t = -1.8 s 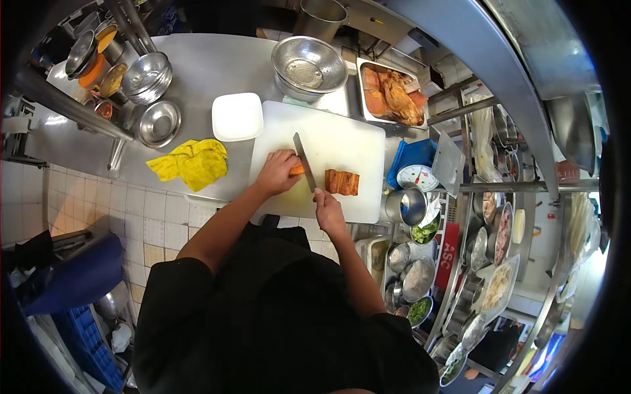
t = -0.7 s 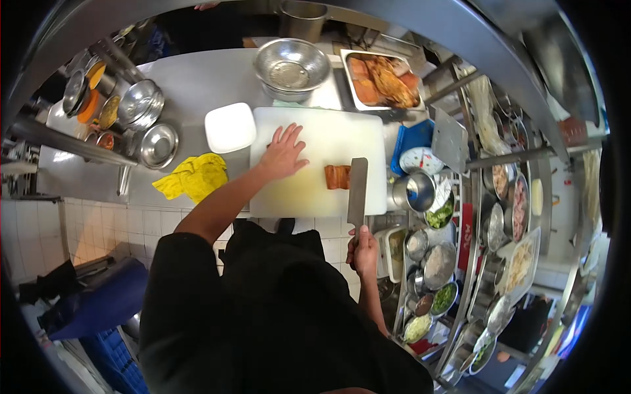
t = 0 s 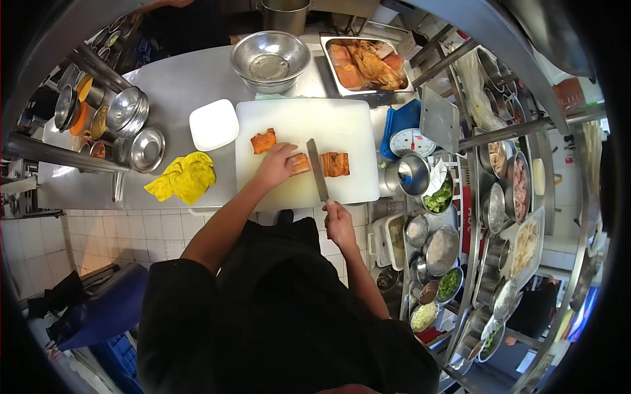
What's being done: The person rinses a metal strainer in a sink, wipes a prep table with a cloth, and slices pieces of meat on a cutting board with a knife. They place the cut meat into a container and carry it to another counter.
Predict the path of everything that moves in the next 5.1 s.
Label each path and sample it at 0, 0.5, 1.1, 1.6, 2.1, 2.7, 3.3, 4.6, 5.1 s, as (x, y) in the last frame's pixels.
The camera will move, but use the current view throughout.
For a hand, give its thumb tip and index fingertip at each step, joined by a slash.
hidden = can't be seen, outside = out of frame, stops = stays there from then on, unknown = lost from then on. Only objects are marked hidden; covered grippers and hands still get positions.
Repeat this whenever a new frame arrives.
kitchen knife with red handle: (317, 172) (302, 169) (297, 151) (303, 167) (295, 172) (315, 153) (299, 143) (342, 176) (309, 162)
piece of roast pork: (299, 164) (296, 165) (291, 166) (291, 166) (296, 160) (296, 158) (300, 157) (264, 169) (264, 169)
piece of roast pork: (330, 164) (330, 164) (330, 164) (330, 164) (330, 164) (330, 164) (330, 164) (309, 165) (307, 166)
left hand: (293, 164)/(295, 150) (292, 177)/(294, 161) (250, 175)/(244, 162) (253, 177)/(249, 161) (287, 177)/(287, 165) (294, 172)/(291, 156) (299, 166)/(302, 157) (307, 163)/(308, 155) (300, 177)/(305, 165)
right hand: (330, 202)/(325, 212) (317, 193)/(317, 205) (311, 174)/(307, 187) (316, 193)/(313, 204) (305, 195)/(306, 204) (327, 177)/(321, 194) (308, 166)/(309, 175) (352, 204)/(341, 215) (321, 188)/(320, 198)

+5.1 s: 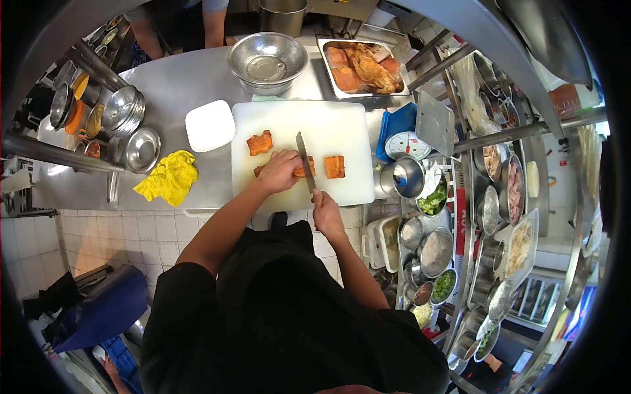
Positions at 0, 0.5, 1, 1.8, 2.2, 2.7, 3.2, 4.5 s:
kitchen knife with red handle: (306, 164) (301, 152) (295, 162) (323, 165) (316, 172) (307, 149) (351, 154) (316, 142)
piece of roast pork: (334, 166) (334, 166) (334, 166) (334, 166) (334, 166) (334, 166) (334, 166) (310, 142)
left hand: (296, 179)/(301, 167) (293, 178)/(293, 167) (293, 179)/(294, 170) (186, 180)/(179, 170) (303, 172)/(302, 158) (307, 174)/(306, 163) (314, 175)/(313, 169) (306, 151)/(306, 141)
right hand: (318, 190)/(316, 200) (315, 175)/(312, 185) (305, 187)/(308, 195) (335, 193)/(328, 206) (329, 198)/(328, 208) (317, 174)/(317, 181) (360, 183)/(346, 195) (332, 164)/(331, 174)

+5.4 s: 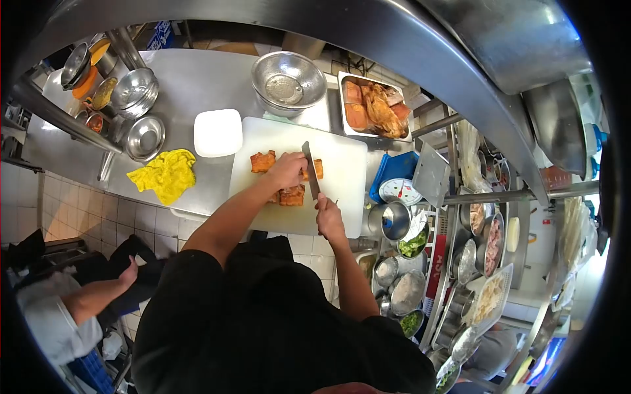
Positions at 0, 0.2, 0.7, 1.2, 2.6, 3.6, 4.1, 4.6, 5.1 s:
kitchen knife with red handle: (312, 172) (310, 171) (332, 147) (325, 158) (346, 172) stops
piece of roast pork: (273, 198) (273, 198) (273, 198) hidden (265, 194) (260, 161) (259, 157) hidden hidden
piece of roast pork: (314, 169) (313, 169) (312, 170) (311, 171) (290, 195) (291, 196) (269, 166) (262, 156) (208, 130)
left hand: (300, 177)/(303, 171) (300, 177)/(302, 170) (301, 173)/(302, 168) (286, 182)/(286, 181) (267, 199)/(266, 171) (263, 188)/(254, 168) (261, 169)/(259, 166) (253, 154)/(253, 153) (205, 137)/(213, 133)
right hand: (323, 193)/(318, 208) (315, 188)/(316, 194) (341, 173)/(334, 189) (337, 176)/(330, 192) (295, 206)/(302, 179) (299, 179)/(310, 171) (277, 164)/(281, 161) (272, 157)/(271, 150) (208, 124)/(212, 119)

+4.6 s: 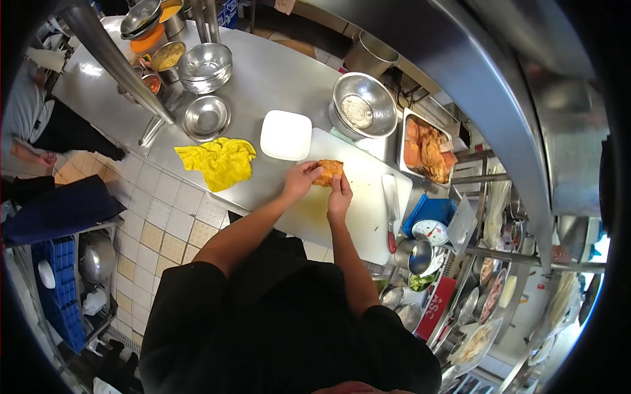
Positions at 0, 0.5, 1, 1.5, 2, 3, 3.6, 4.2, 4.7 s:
piece of roast pork: (328, 172) (279, 131) (280, 133) (288, 136) (278, 142) (113, 133) (71, 87) (42, 90) (35, 79)
yellow cloth: (218, 162) (218, 162) (218, 162) (214, 157) (185, 166) (88, 110) (57, 90) (49, 82) (35, 82)
white square dish: (286, 135) (286, 135) (287, 137) (295, 139) (285, 141) (125, 134) (79, 88) (47, 92) (38, 80)
left hand: (321, 168)/(319, 166) (273, 136)/(282, 134) (277, 137)/(286, 142) (231, 175)/(229, 158) (185, 182)/(187, 169) (97, 115)/(96, 104) (67, 91)/(65, 85) (58, 82)/(60, 76) (42, 95)/(45, 93)
right hand: (338, 176)/(337, 169) (282, 125)/(286, 121) (294, 120)/(300, 113) (301, 154)/(304, 153) (291, 162)/(293, 157) (120, 139)/(125, 133) (75, 85)/(79, 82) (44, 87)/(47, 85) (37, 76)/(39, 74)

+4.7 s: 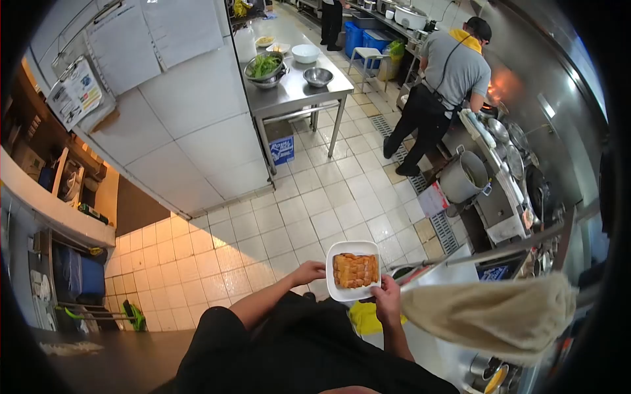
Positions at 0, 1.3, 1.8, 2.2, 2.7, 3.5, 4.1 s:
piece of roast pork: (355, 270) (353, 91) (347, 63) (322, 44) (298, 49) (295, 43) (295, 43)
white square dish: (353, 270) (350, 80) (343, 55) (320, 40) (297, 46) stops
left hand: (326, 276)/(329, 270) (284, 132)/(282, 135) (286, 126)/(283, 129) (283, 161)/(282, 163) (298, 172)/(297, 177) (267, 108)/(256, 112) (271, 110)/(258, 114)
right hand: (373, 290)/(373, 278) (363, 88)/(362, 87) (354, 59)/(353, 60) (329, 43)/(328, 43) (305, 46)/(305, 48) (262, 44)/(263, 47) (262, 36)/(261, 34)

